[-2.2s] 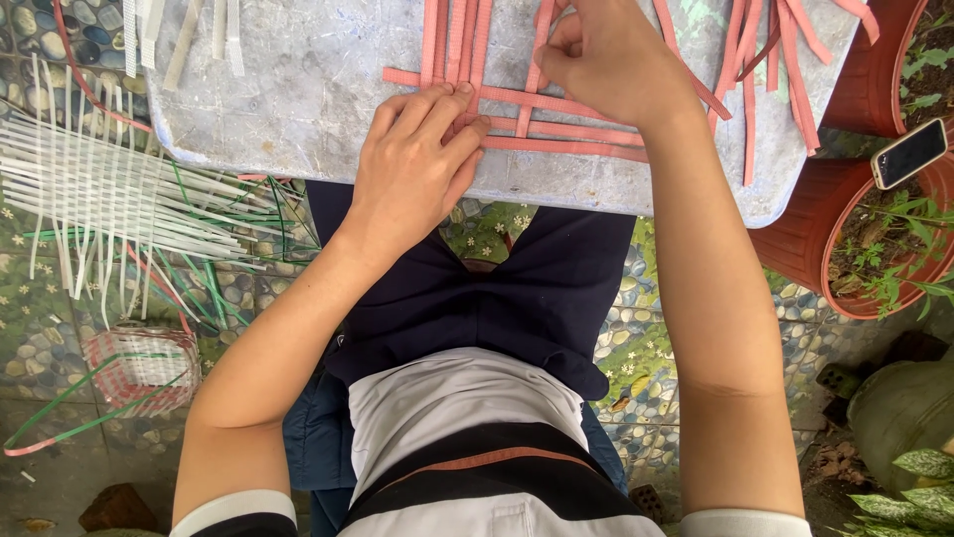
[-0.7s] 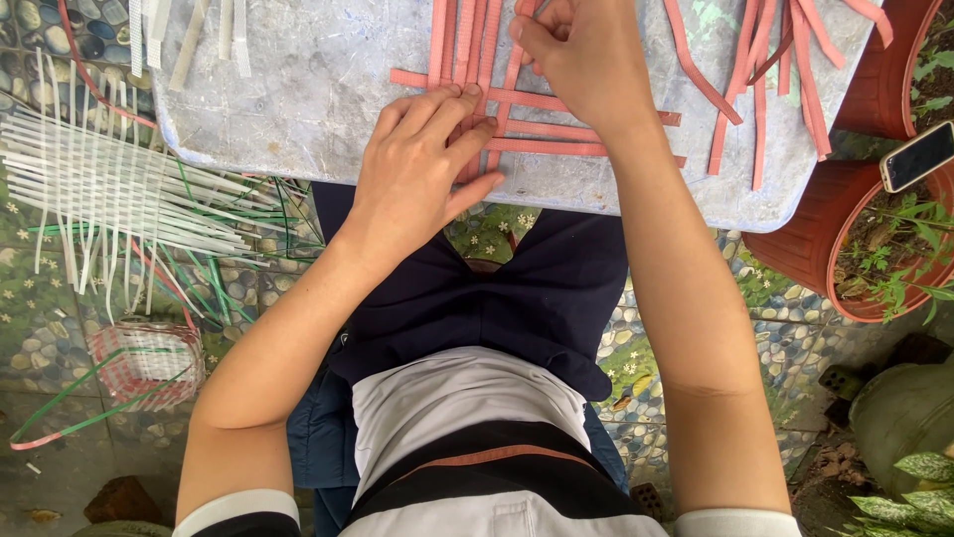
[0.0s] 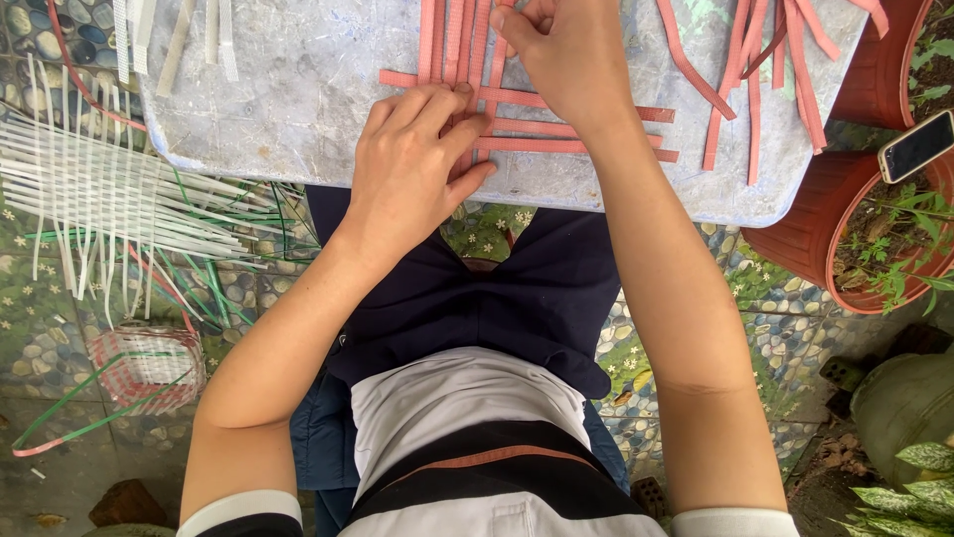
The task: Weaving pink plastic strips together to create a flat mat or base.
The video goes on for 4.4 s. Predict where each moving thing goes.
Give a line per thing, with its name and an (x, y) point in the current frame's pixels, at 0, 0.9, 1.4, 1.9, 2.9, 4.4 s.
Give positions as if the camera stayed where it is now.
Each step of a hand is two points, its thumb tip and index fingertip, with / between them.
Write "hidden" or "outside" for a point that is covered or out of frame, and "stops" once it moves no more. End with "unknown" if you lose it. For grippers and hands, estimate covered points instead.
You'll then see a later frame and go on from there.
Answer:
pink plastic strip: (498, 64) (491, 74) (490, 80) (486, 81) (486, 83) (485, 89)
left hand: (491, 165)/(484, 123) (445, 167)/(476, 111) (449, 175)/(475, 112) (450, 164)/(471, 108) (436, 176)/(463, 138) (462, 170)/(478, 129)
right hand: (498, 12)/(532, 58) (488, 113)/(492, 53) (474, 160)/(491, 84) (479, 153)/(487, 80) stops

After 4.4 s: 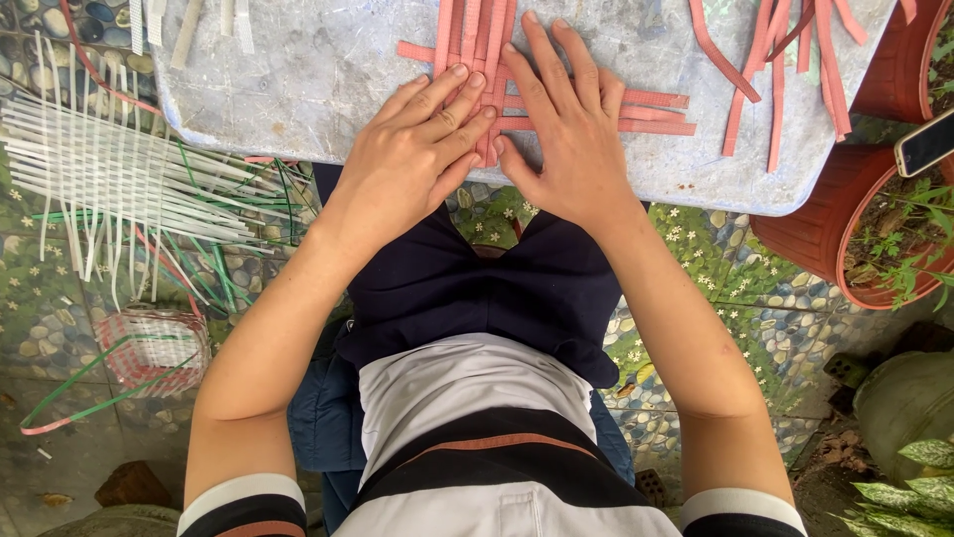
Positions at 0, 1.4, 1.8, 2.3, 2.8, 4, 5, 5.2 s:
left hand: (477, 151)/(494, 109) (473, 106)/(486, 47) (476, 110)/(484, 45) (475, 109)/(487, 42) (472, 106)/(487, 43) (442, 98)/(483, 34) (451, 124)/(412, 36) (448, 128)/(427, 41)
right hand: (497, 134)/(504, 52) (499, 126)/(502, 80) (487, 122)/(511, 80) (478, 117)/(507, 68) (482, 117)/(504, 54) (484, 119)/(491, 54) (483, 119)/(494, 68) (501, 104)/(516, 81)

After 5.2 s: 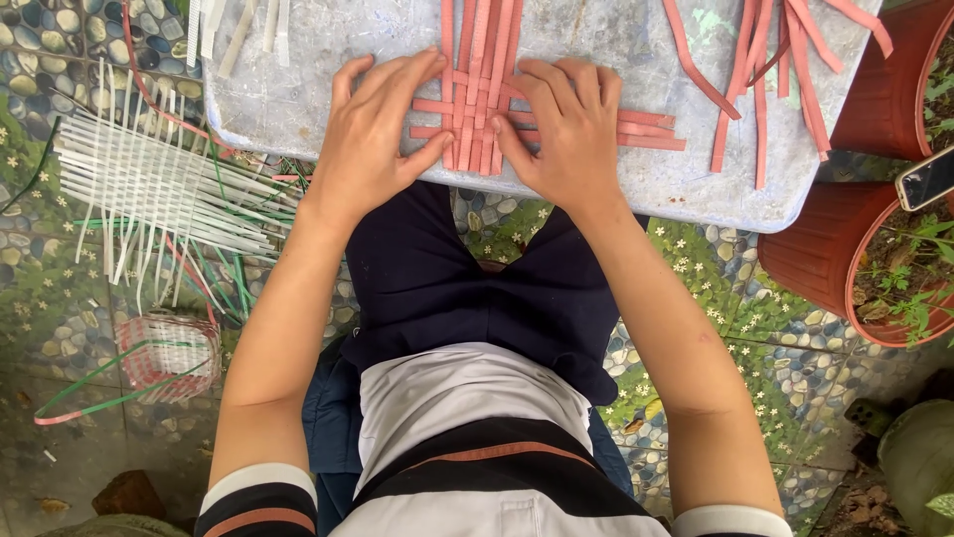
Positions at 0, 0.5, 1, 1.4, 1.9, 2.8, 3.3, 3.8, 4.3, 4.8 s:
left hand: (452, 132)/(436, 53) (450, 130)/(442, 44) (454, 128)/(433, 45) (457, 122)/(450, 86) (451, 125)/(452, 92) stops
right hand: (500, 111)/(513, 91) (509, 115)/(513, 88) (510, 112)/(519, 88) (507, 112)/(518, 90) (504, 115)/(512, 88) (501, 114)/(520, 121) (511, 127)/(517, 116) (513, 124)/(514, 112) (515, 127)/(513, 111) (520, 119)/(528, 105)

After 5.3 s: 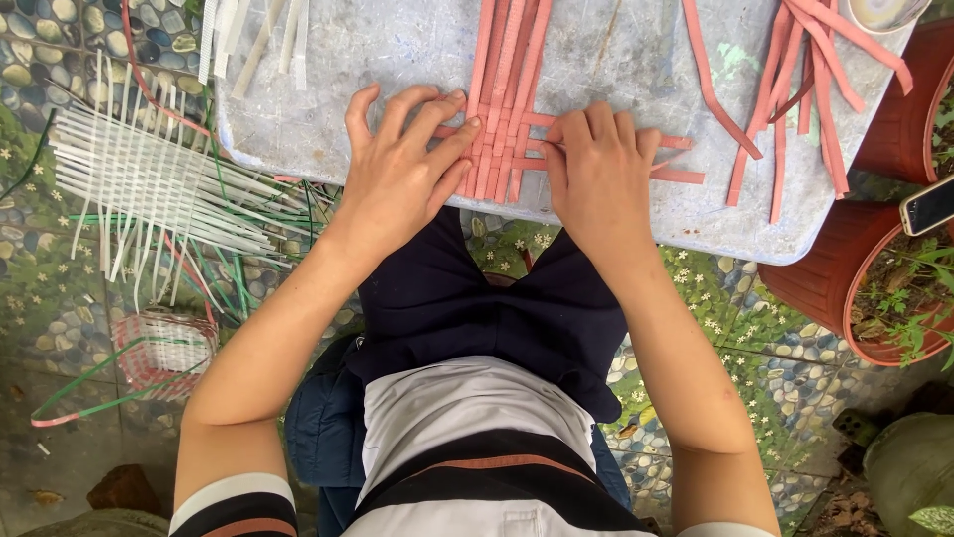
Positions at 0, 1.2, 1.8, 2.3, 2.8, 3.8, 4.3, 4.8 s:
right hand: (554, 144)/(561, 148) (549, 141)/(558, 149) (534, 163)/(545, 161) (545, 173)/(566, 180) (547, 167)/(555, 181) (540, 165)/(553, 182) (540, 171)/(547, 175) (520, 178)/(521, 164)

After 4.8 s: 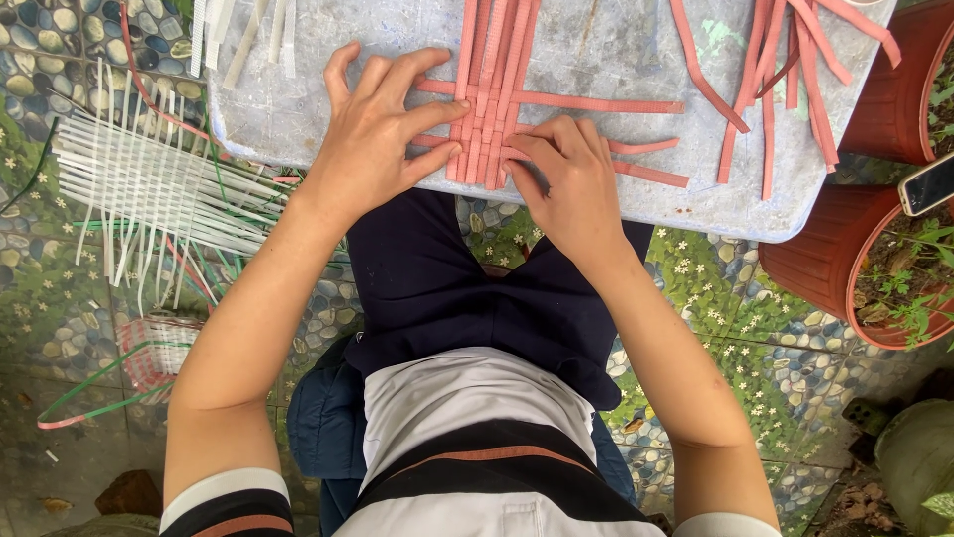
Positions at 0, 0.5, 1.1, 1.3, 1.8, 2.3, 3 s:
right hand: (507, 158)/(508, 143) (504, 176)/(500, 130) (489, 182)/(501, 130) (488, 181)/(502, 130) (489, 178)/(502, 129) (494, 185)/(500, 143) (499, 173)/(502, 135)

